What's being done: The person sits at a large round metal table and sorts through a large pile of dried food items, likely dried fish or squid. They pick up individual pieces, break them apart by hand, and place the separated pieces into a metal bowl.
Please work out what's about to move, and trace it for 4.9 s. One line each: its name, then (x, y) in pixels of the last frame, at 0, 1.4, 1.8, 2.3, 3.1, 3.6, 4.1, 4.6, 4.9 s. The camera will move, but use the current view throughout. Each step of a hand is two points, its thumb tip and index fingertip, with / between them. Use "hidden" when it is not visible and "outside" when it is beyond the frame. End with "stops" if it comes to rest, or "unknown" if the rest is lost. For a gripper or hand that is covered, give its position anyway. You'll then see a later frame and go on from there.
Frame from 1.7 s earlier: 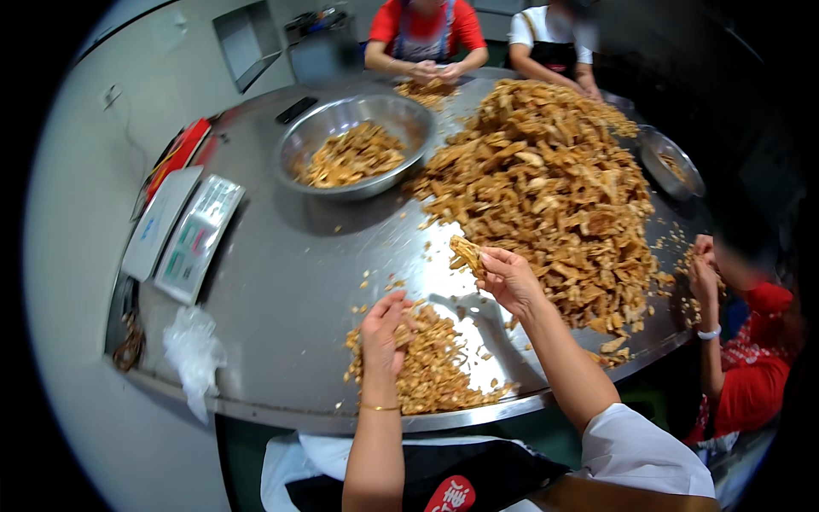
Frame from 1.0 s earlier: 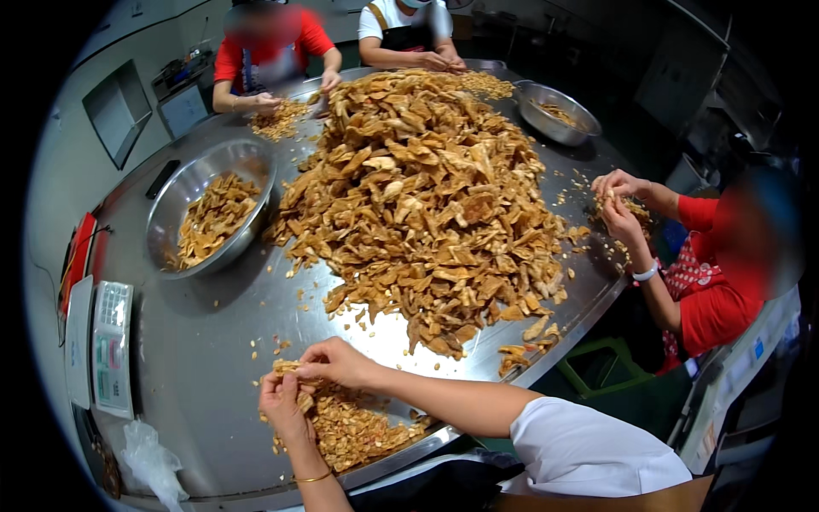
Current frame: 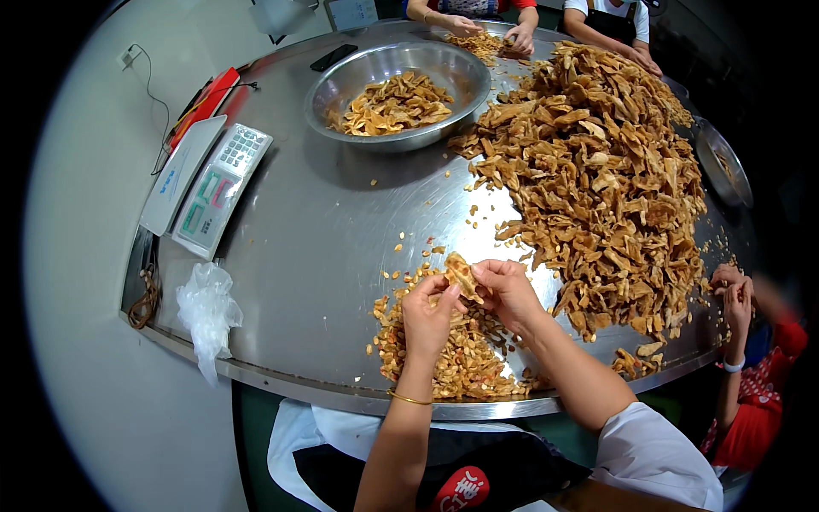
dried golden food slice: (461, 278) (432, 288) (422, 288) (469, 295) hidden hidden hidden hidden hidden
left hand: (459, 286)/(458, 286) (449, 282)/(437, 279) (443, 280)/(435, 260) (499, 285)/(458, 257) (429, 259)/(430, 245) (454, 268)/(453, 254) (442, 265)/(446, 257) (377, 279)/(385, 271) (384, 309)/(392, 301)
right hand: (473, 268)/(469, 276) (508, 245)/(454, 240) (500, 247)/(460, 237) (479, 265)/(450, 262) (425, 88)/(420, 90) (416, 99)/(419, 96) (412, 80)/(415, 80) (467, 327)/(459, 324) (486, 309)/(472, 311)

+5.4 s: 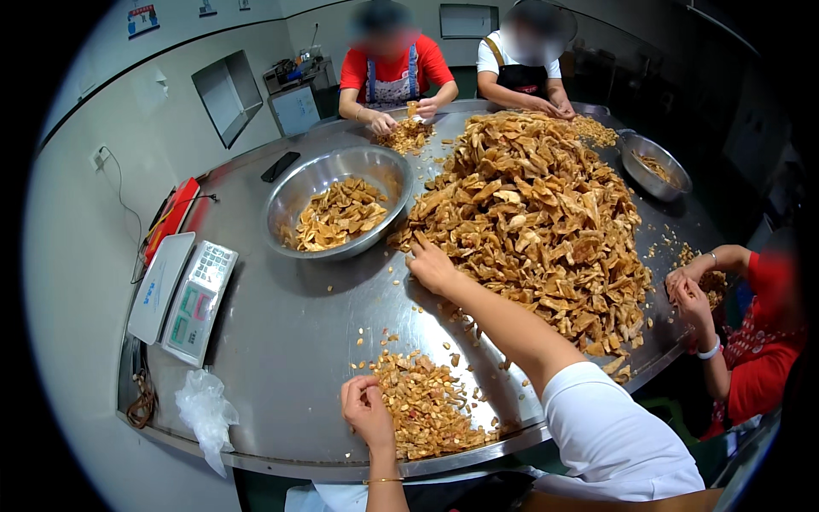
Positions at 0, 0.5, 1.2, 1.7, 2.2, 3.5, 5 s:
small dried golden food slice: hidden (421, 351) (401, 361) (383, 374) hidden hidden hidden
dried golden food slice: hidden hidden hidden hidden (423, 338) (402, 361) (391, 376)
left hand: (369, 389)/(374, 384) (408, 353)/(403, 340) (396, 362)/(386, 357) (368, 357)/(376, 352) (407, 358)/(399, 350) (393, 362)/(392, 362) (368, 354)/(379, 348)
right hand: (416, 269)/(415, 267) (430, 343)/(426, 333) (417, 353)/(412, 348) (441, 257)/(439, 255) (433, 326)/(429, 329) (402, 373)/(393, 347) (441, 288)/(433, 280)

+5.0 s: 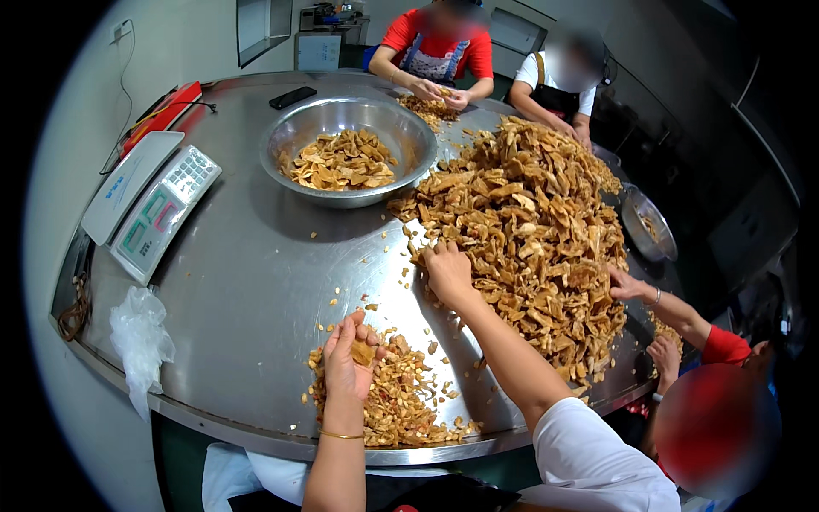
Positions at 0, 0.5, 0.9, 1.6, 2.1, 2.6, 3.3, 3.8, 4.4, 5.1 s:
pale dried golden food slice: hidden (395, 324) (381, 329) (380, 332) (329, 325) (347, 345) hidden hidden hidden hidden
small dried golden food piece: hidden hidden hidden hidden hidden hidden (385, 331) (369, 327) hidden hidden
thin dried golden food piece: hidden hidden hidden hidden hidden hidden hidden hidden (411, 301) (383, 338)
left hand: (345, 319)/(357, 316) (381, 325)/(381, 318) (371, 323)/(369, 326) (368, 325)/(365, 324) (309, 316)/(319, 316) (341, 320)/(339, 305) (385, 337)/(383, 329) (376, 329)/(367, 324) (367, 325)/(372, 325) (378, 333)/(378, 335)
right hand: (432, 270)/(426, 259) (407, 323)/(399, 319) (393, 338)/(396, 345) (398, 348)/(407, 353) (405, 342)/(402, 333) (415, 251)/(412, 240) (388, 334)/(384, 325) (426, 254)/(423, 246) (413, 287)/(410, 278) (386, 340)/(389, 307)

